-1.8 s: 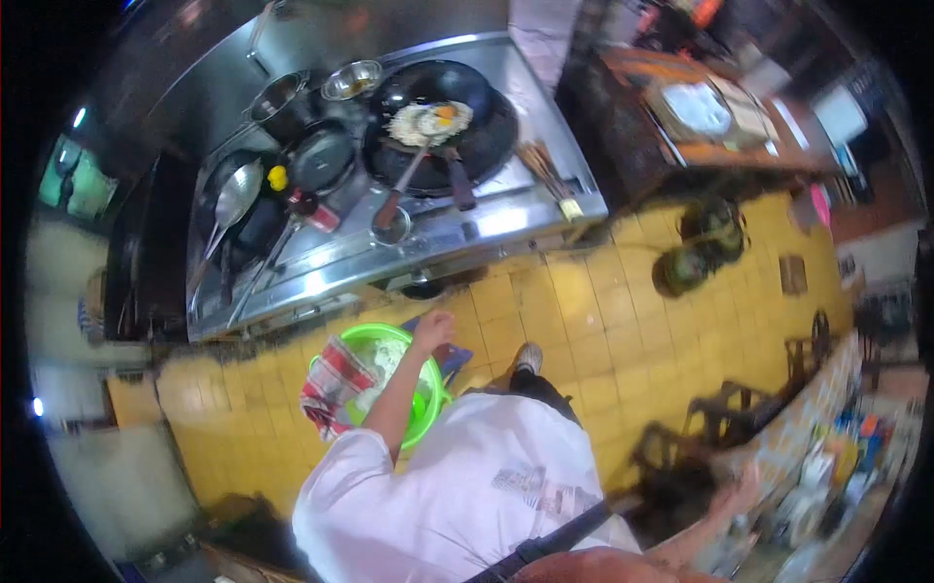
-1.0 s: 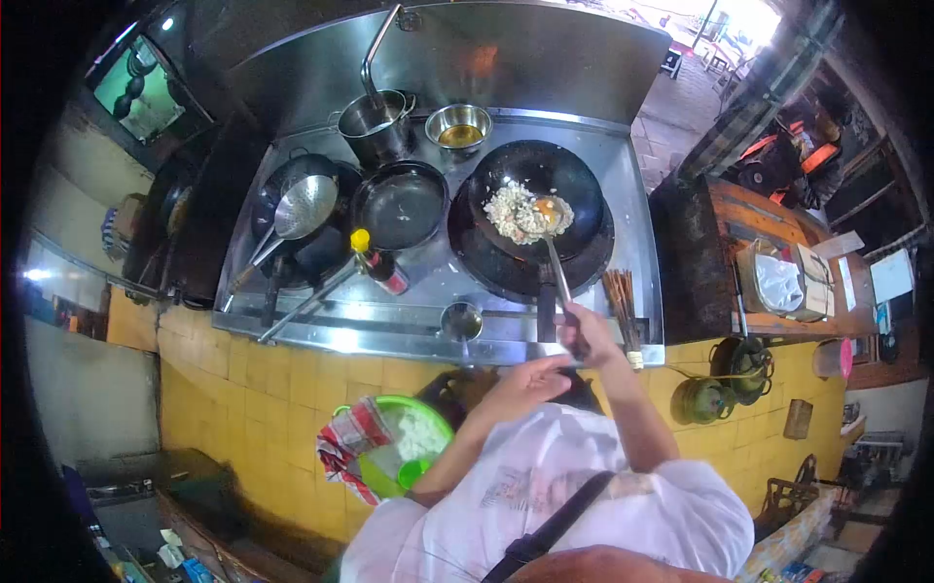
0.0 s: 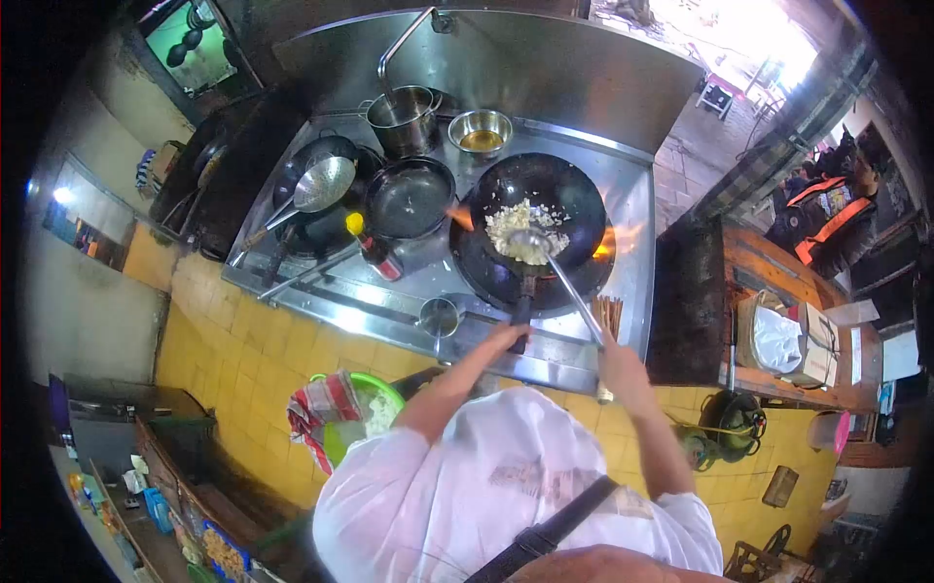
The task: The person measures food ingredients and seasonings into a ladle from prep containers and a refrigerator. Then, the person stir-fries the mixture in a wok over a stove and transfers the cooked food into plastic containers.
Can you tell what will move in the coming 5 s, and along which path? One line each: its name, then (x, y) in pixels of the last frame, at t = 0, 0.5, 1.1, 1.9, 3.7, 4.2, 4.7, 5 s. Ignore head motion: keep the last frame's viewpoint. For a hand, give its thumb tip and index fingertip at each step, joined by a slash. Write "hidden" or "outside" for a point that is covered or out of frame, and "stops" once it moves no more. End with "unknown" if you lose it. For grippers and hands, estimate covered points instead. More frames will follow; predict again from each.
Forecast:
black wok with handle: (537, 213) (540, 241) (533, 244) (525, 251) (520, 226) stops
long-handled steel ladle: (569, 289) (561, 291) (599, 273) (558, 284) (536, 202) hidden hidden hidden
left hand: (533, 322)/(530, 330) (550, 322)/(546, 329) (542, 352)/(537, 358) (550, 308)/(548, 320) (396, 471)/(390, 432) (416, 437)/(406, 428) (446, 531)/(434, 521) outside
right hand: (602, 347)/(603, 322) (628, 359)/(623, 334) (646, 358)/(652, 332) (629, 347)/(628, 324) (549, 146)/(545, 167) (550, 194)/(543, 195) (561, 263)/(564, 264) (557, 284)/(558, 291)

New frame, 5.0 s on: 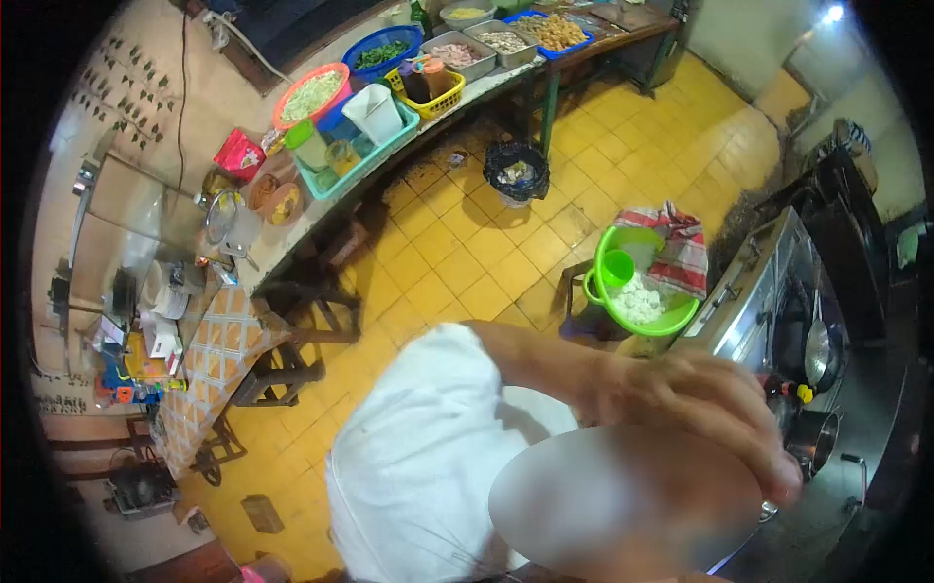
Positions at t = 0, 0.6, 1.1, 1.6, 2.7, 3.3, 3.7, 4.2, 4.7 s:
black wok with handle: (707, 499) (707, 499) (707, 499) (707, 499) (713, 514) (721, 520) (717, 518) (716, 517) (725, 527)
long-handled steel ladle: hidden hidden hidden (680, 541) (701, 532) (675, 557) (675, 558) (698, 530) (673, 551)
left hand: (699, 514)/(732, 516) (321, 279)/(333, 235) (804, 523)/(825, 506) outside (704, 511)/(702, 505) (667, 502)/(665, 496) (669, 490)/(670, 486) (691, 500)/(688, 494) (670, 500)/(666, 495)
right hand: (670, 515)/(664, 513) (683, 467)/(676, 467) (680, 494)/(674, 494) (644, 544)/(637, 544) (630, 569)/(651, 568) (621, 569)/(632, 572) (646, 560)/(640, 560) (626, 564)/(646, 564) (607, 566)/(631, 569)

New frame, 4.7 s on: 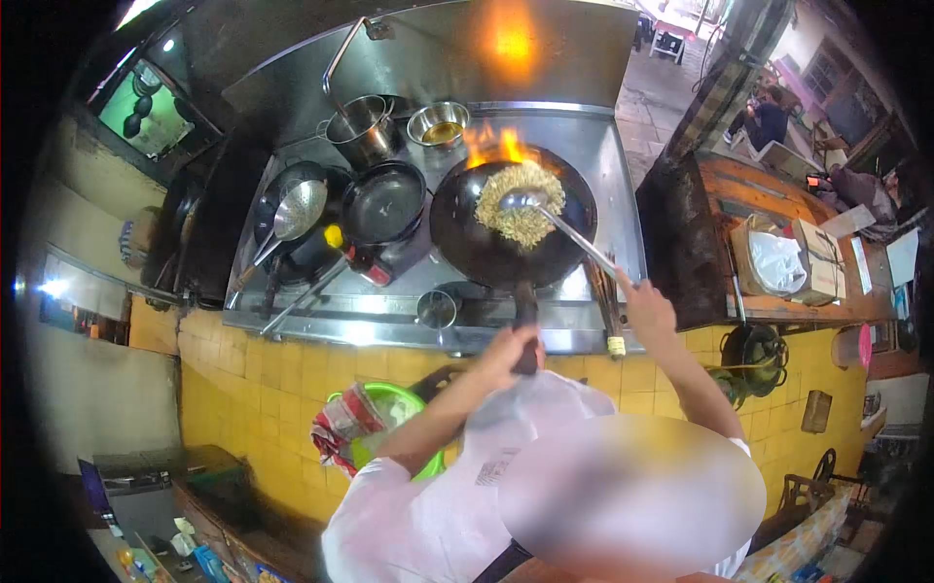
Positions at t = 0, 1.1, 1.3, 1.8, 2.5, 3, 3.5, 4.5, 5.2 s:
black wok with handle: (512, 224) (504, 190) stops
long-handled steel ladle: (575, 238) (518, 172) (510, 155) (531, 169) (517, 163) (523, 176) (542, 234) (541, 235) (561, 227)
left hand: (538, 323)/(537, 330) (501, 329)/(498, 323) (488, 341)/(482, 334) (477, 350)/(479, 346) (474, 366)/(475, 364) (475, 354)/(476, 352) (495, 356)/(495, 353) (507, 308)/(506, 311) (488, 234)/(479, 235)
right hand: (640, 298)/(625, 267) (552, 165)/(542, 165) (512, 102)/(509, 119) (519, 110)/(520, 125) (554, 96)/(552, 120) (535, 102)/(531, 120) (560, 265)/(560, 265) (590, 282)/(586, 263) (614, 282)/(609, 257)

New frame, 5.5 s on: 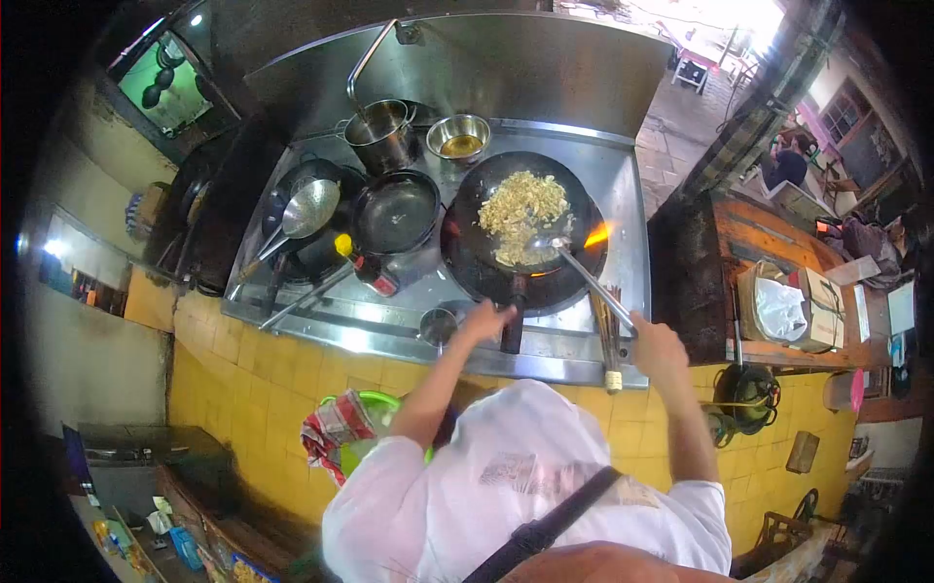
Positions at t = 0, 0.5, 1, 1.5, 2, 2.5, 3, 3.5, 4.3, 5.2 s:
black wok with handle: (522, 213) (525, 253) (524, 242) (528, 251) (522, 219) (519, 216) (514, 217) (518, 215) (518, 215) (529, 260)
long-handled steel ladle: (593, 283) (566, 277) (569, 298) (571, 281) (565, 264) (570, 257) (551, 270) (548, 271) (566, 269) (571, 287)
left hand: (507, 307)/(491, 310) (551, 302)/(549, 311) (534, 322)/(532, 331) (545, 364)/(542, 366) (531, 316)/(524, 316) (527, 315)/(521, 316) (528, 318)/(522, 319) (527, 315)/(521, 318) (530, 313)/(526, 316) (553, 362)/(550, 371)
right hand: (638, 336)/(633, 312) (636, 324)/(628, 306) (625, 359)/(621, 335) (625, 350)/(622, 322) (599, 315)/(599, 290) (606, 321)/(610, 300) (574, 331)/(582, 331) (573, 329)/(580, 329) (584, 303)/(596, 303) (625, 359)/(622, 333)

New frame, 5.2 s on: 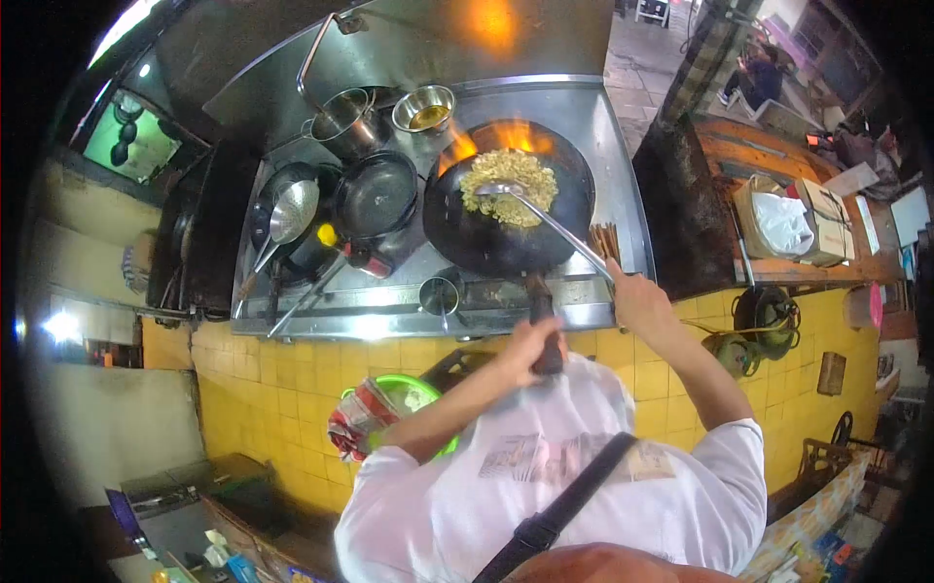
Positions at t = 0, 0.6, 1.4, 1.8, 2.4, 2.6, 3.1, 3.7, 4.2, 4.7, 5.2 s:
black wok with handle: (508, 208) (510, 193) (499, 169) (494, 204) (503, 201) (503, 209) (498, 194) (493, 170) (494, 169) (498, 197) (504, 201)
long-handled steel ladle: (556, 227) (583, 205) (544, 208) (536, 222) (552, 243) (551, 223) (569, 203) (573, 195) (536, 214) (543, 234) (563, 214)
left hand: (553, 307)/(552, 317) (527, 278)/(526, 287) (523, 262)/(516, 267) (540, 252)/(540, 267) (528, 263)/(527, 274) (556, 313)/(555, 326) (544, 294)/(542, 302) (526, 265)/(519, 266) (527, 260)/(523, 262) (527, 271)/(527, 280) (552, 317)/(550, 326)
right hand: (626, 292)/(618, 266) (637, 280)/(634, 244) (596, 262)/(589, 234) (612, 263)/(593, 239) (624, 295)/(613, 271) (624, 288)/(616, 265) (642, 277)/(632, 239) (589, 264)/(594, 241) (586, 267)/(585, 245) (625, 279)/(610, 258) (638, 275)/(627, 246)

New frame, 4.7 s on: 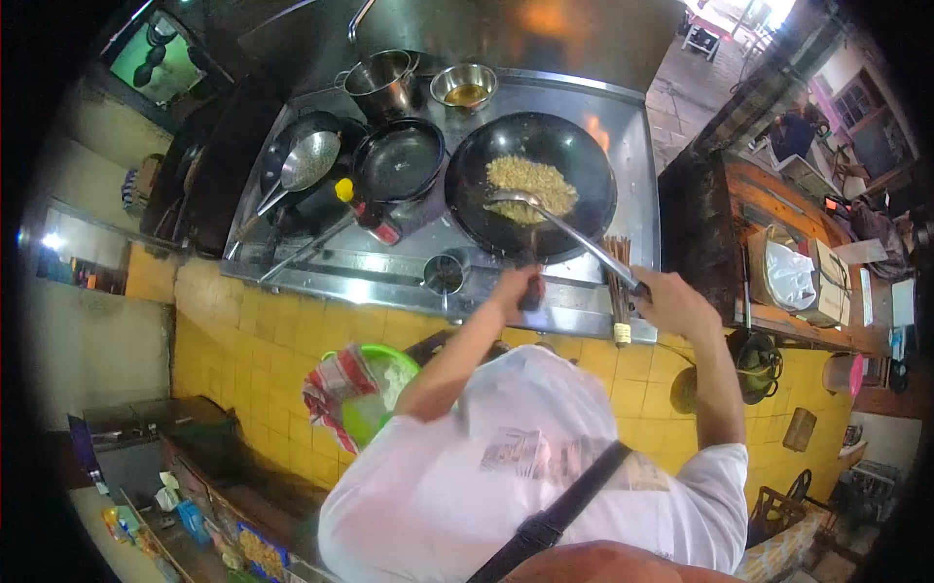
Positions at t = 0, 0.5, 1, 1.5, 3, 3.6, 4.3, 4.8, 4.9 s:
black wok with handle: (530, 188) (539, 193) (531, 160) (531, 161) (536, 192) (552, 195) (540, 162) (530, 184) (531, 198)
long-handled steel ladle: (572, 235) (592, 220) (565, 204) (568, 184) (580, 242) (616, 223) (576, 224) (556, 216) (570, 225)
left hand: (542, 268)/(540, 277) (564, 318)/(560, 326) (539, 257)/(535, 263) (539, 259)/(535, 263) (542, 262)/(540, 270) (561, 308)/(555, 322) (541, 258)/(533, 261) (543, 249)/(540, 258) (564, 250)/(563, 264)
right hand: (643, 296)/(632, 272) (652, 295)/(648, 264) (595, 257)/(598, 241) (601, 213)/(606, 214) (649, 301)/(642, 280) (667, 298)/(666, 264) (589, 267)/(593, 255) (605, 271)/(599, 245) (636, 279)/(626, 249)

